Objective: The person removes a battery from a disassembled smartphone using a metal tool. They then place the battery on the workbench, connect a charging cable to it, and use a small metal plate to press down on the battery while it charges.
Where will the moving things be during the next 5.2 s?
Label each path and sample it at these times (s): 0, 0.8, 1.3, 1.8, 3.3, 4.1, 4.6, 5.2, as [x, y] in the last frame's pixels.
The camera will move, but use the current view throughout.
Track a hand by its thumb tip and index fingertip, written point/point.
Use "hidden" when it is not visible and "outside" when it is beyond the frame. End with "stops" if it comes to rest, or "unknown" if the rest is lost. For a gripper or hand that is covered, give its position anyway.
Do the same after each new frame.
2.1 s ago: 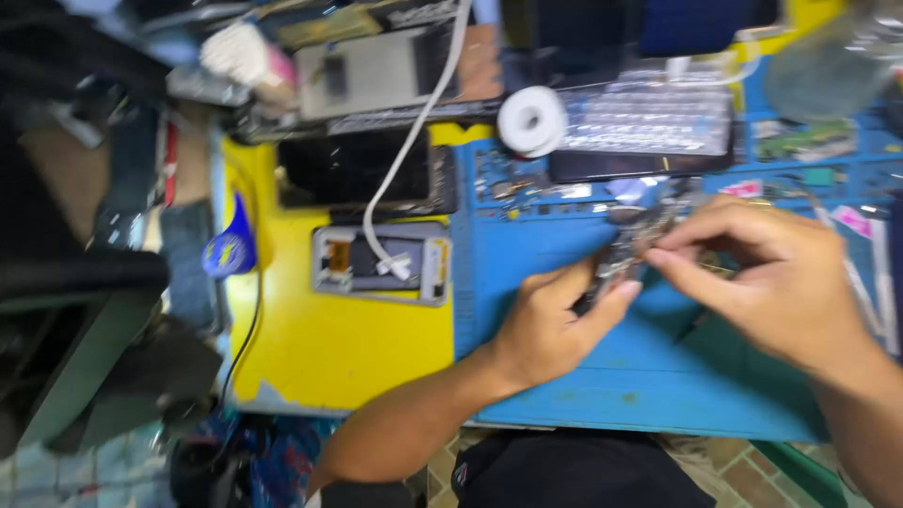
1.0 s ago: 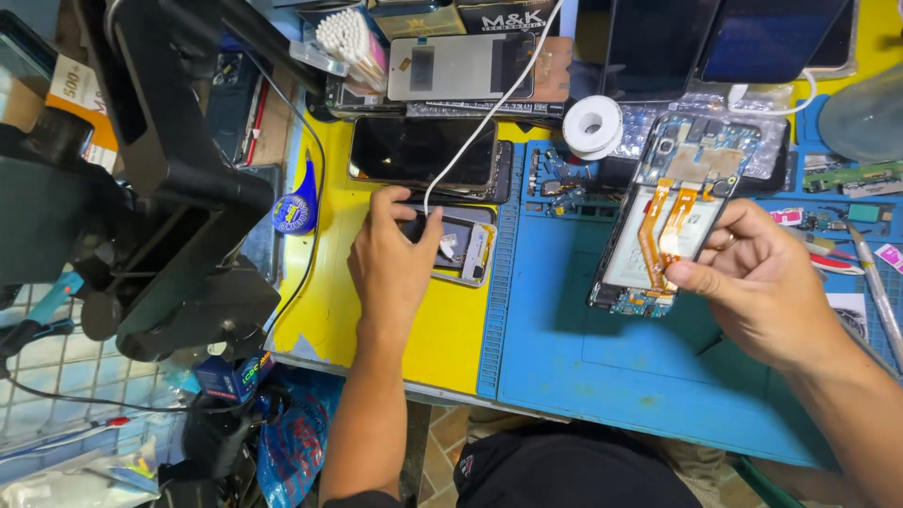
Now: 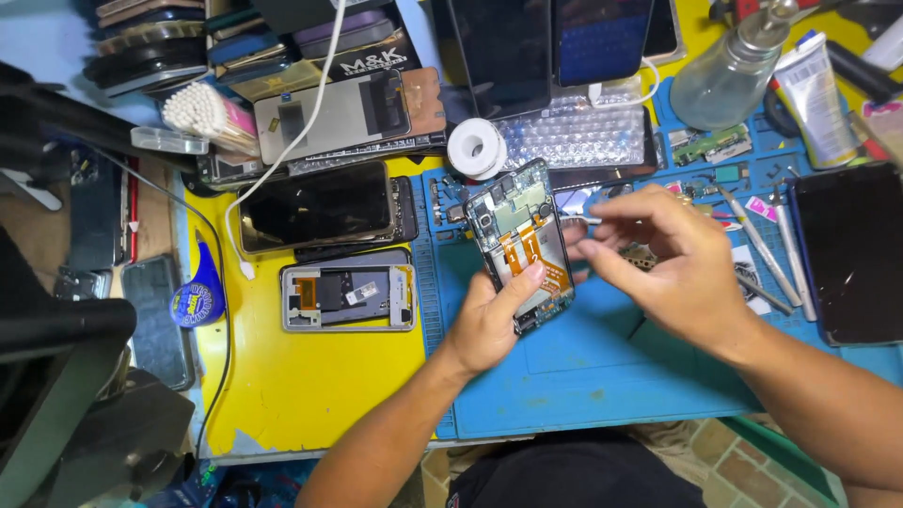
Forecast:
disassembled smartphone with orange flex cables: [519, 247] [561, 260] [566, 259] [556, 254] [541, 263] [535, 256] [543, 267] [539, 267]
left hand: [551, 258]/[577, 235] [572, 321]/[552, 214] [584, 339]/[543, 213] [584, 336]/[535, 213] [585, 344]/[529, 213] [566, 331]/[525, 214] [571, 319]/[521, 215] [571, 318]/[518, 214]
right hand: [580, 249]/[590, 210] [580, 256]/[574, 257] [582, 262]/[579, 255] [575, 258]/[577, 258] [568, 261]/[572, 263] [564, 273]/[567, 253] [570, 294]/[575, 277] [566, 283]/[570, 275]

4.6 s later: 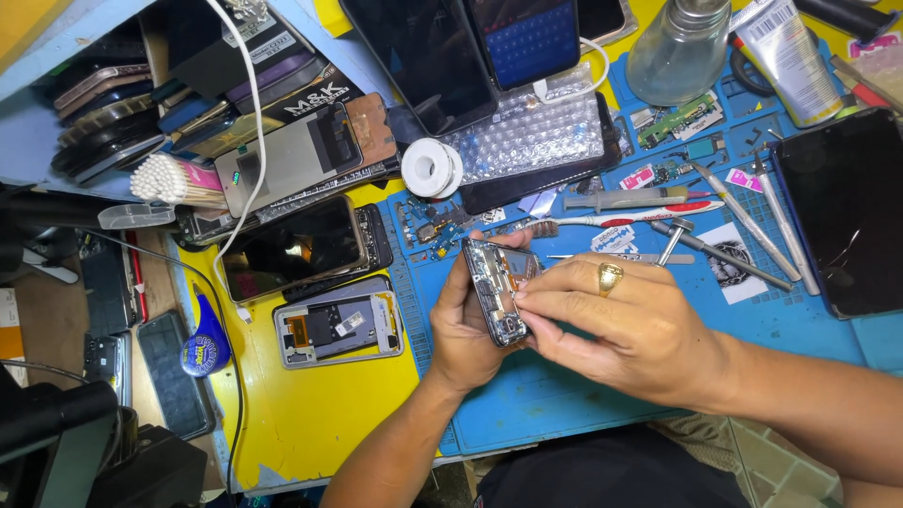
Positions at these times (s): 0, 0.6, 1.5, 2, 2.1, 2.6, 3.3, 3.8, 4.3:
disassembled smartphone with orange flex cables: [499, 291] [494, 292] [471, 262] [448, 263] [450, 265] [454, 268] stops
silver phone battery: hidden hidden [479, 284] [458, 284] [461, 285] [464, 289] stops
small silver screwdriver: [670, 247] [670, 247] [670, 247] [670, 247] [670, 247] [648, 282] [664, 252] stops
left hand: [543, 335]/[475, 237] [542, 334]/[469, 239] [424, 259]/[505, 232] [379, 261]/[480, 235] [382, 261]/[481, 238] [389, 267]/[483, 244] [387, 268]/[472, 230] [394, 266]/[489, 246] [394, 269]/[489, 246]
right hand: [524, 319]/[523, 304] [518, 309]/[517, 303] [635, 174]/[637, 174] [769, 229]/[768, 220] [792, 223]/[784, 217] [693, 288]/[652, 272] [756, 180]/[741, 177] [842, 47]/[844, 41] outside

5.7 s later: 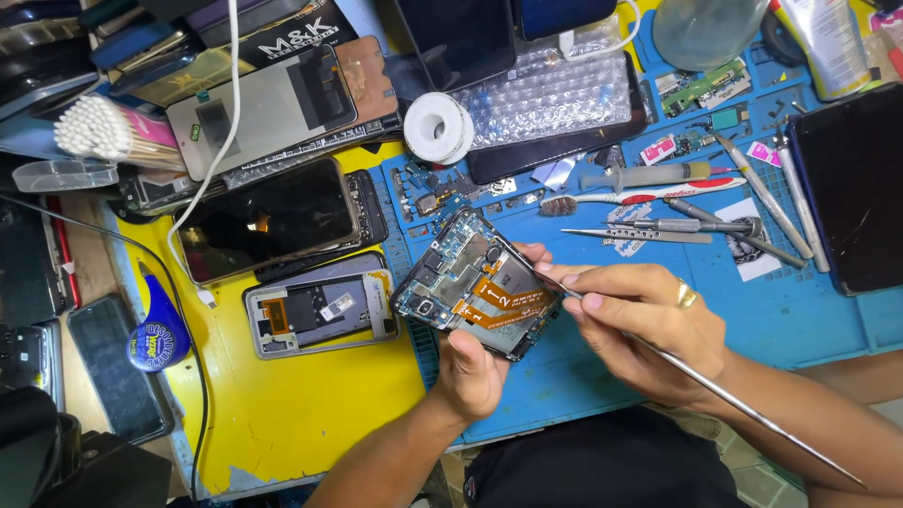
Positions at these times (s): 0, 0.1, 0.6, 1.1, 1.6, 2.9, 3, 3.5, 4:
disassembled smartphone with orange flex cables: [477, 286] [477, 287] [478, 277] [504, 272] [527, 281] [464, 347] [467, 353] [334, 307] [333, 297]
silver phone battery: [504, 302] [504, 303] [500, 298] [517, 298] [563, 239] [595, 308] [595, 308] [572, 304] [597, 265]
long metal pry tool: [691, 373] [688, 371] [718, 291] [691, 220] [773, 209] [727, 261] stops
left hand: [459, 344]/[515, 252] [463, 346]/[514, 250] [426, 315]/[529, 248] [439, 256]/[571, 265] [464, 246]/[575, 252] [486, 412]/[432, 309] [479, 411]/[432, 311] [346, 360]/[327, 272] [354, 352]/[332, 277]
right hand: [575, 313]/[589, 302] [568, 312]/[585, 301] [577, 284]/[593, 275] [576, 263]/[596, 251] [626, 219]/[679, 217] unknown

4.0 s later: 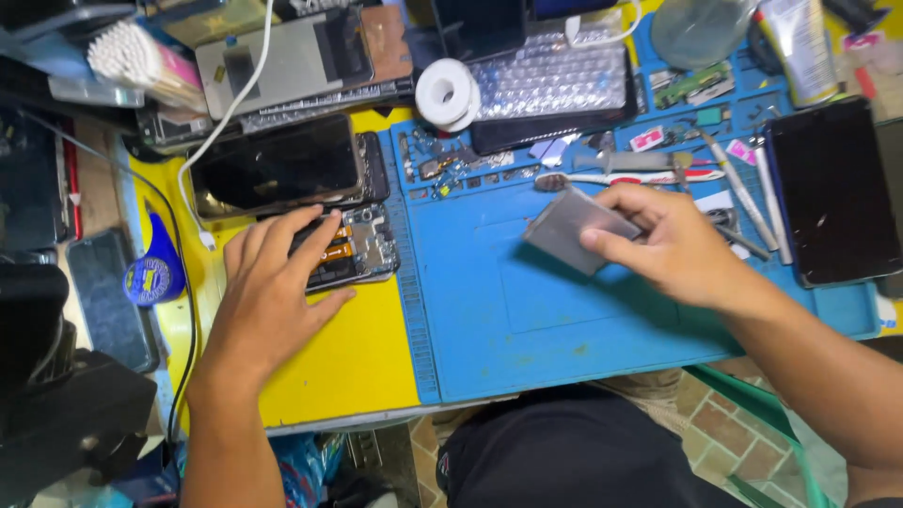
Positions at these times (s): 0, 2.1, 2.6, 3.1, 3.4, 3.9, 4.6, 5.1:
silver phone battery: [581, 231] [538, 237] [543, 274] stops
grey display panel with copper end: [302, 61] [302, 61] [302, 61] [302, 61] [302, 61] [319, 60] [286, 26] [286, 26]
right hand: [584, 240]/[579, 228] [544, 256]/[535, 239] [534, 302]/[541, 279] [539, 311]/[540, 279] [530, 305]/[536, 277] [438, 178]/[450, 164] [395, 79]/[406, 98] [388, 70]/[385, 75]

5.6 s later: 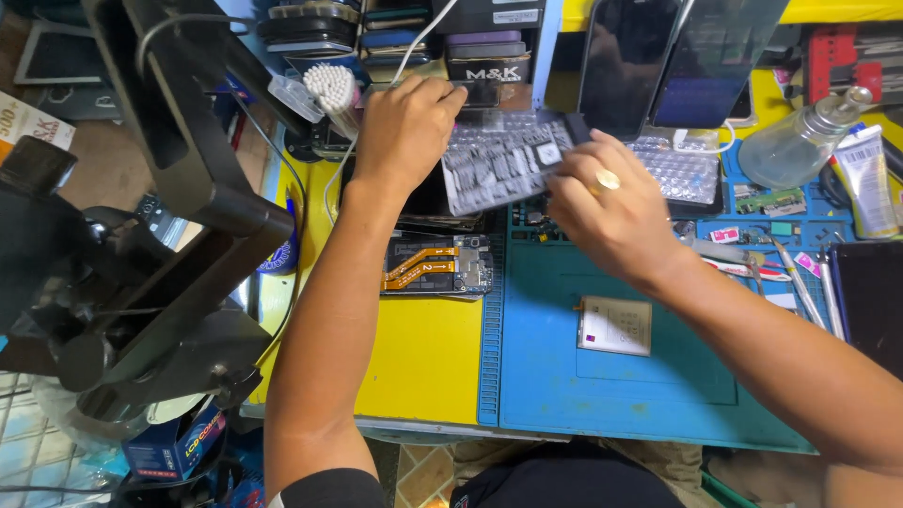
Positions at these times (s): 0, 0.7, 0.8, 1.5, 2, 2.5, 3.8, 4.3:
disassembled smartphone with orange flex cables: [427, 265] [427, 265] [427, 265] [427, 265] [438, 267] [457, 270] [578, 304] [580, 308]
silver phone battery: [615, 326] [630, 325] [632, 325] [647, 325] [668, 331] [673, 303] stops
black battery activation board with white print: [515, 162] [603, 313] [590, 321] [560, 376] [560, 376] [559, 370] [641, 332] [641, 332]
grey display panel with copper end: [468, 96] [438, 128] stops
left hand: [441, 108]/[459, 92] [599, 277]/[611, 236] [588, 288]/[595, 254] [516, 330]/[519, 297] [431, 304]/[448, 227] [467, 314]/[460, 226] [575, 294]/[577, 274] [583, 312]/[577, 277]
right hand: [555, 180]/[559, 184] [646, 321]/[669, 331] [649, 332]/[649, 325] [649, 365]/[648, 289] [658, 372]/[665, 286] [557, 441]/[521, 421] [615, 340]/[629, 302] [616, 340]/[626, 305]

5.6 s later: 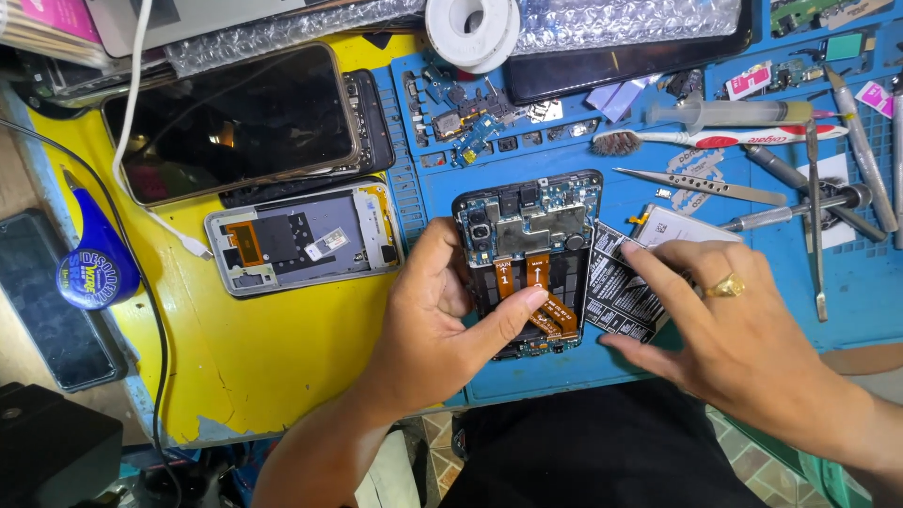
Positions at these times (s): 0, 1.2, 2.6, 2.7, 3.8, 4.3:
disassembled smartphone with orange flex cables: [528, 265] [495, 277] [301, 250] [252, 260] [339, 246] [316, 246]
silver phone battery: [683, 237] [683, 237] hidden hidden [696, 250] [712, 249]
black battery activation board with white print: [618, 285] [614, 277] [579, 274] [576, 273] [552, 282] [552, 282]
left hand: [538, 299]/[517, 227] [496, 317]/[482, 234] [309, 255]/[261, 164] [258, 270]/[202, 182] [351, 287]/[325, 196] [453, 286]/[433, 238]
right hand: [612, 346]/[631, 246] [661, 317]/[710, 270] [654, 297]/[683, 243] [651, 299]/[672, 242] [679, 294]/[693, 194] [692, 301]/[705, 187]

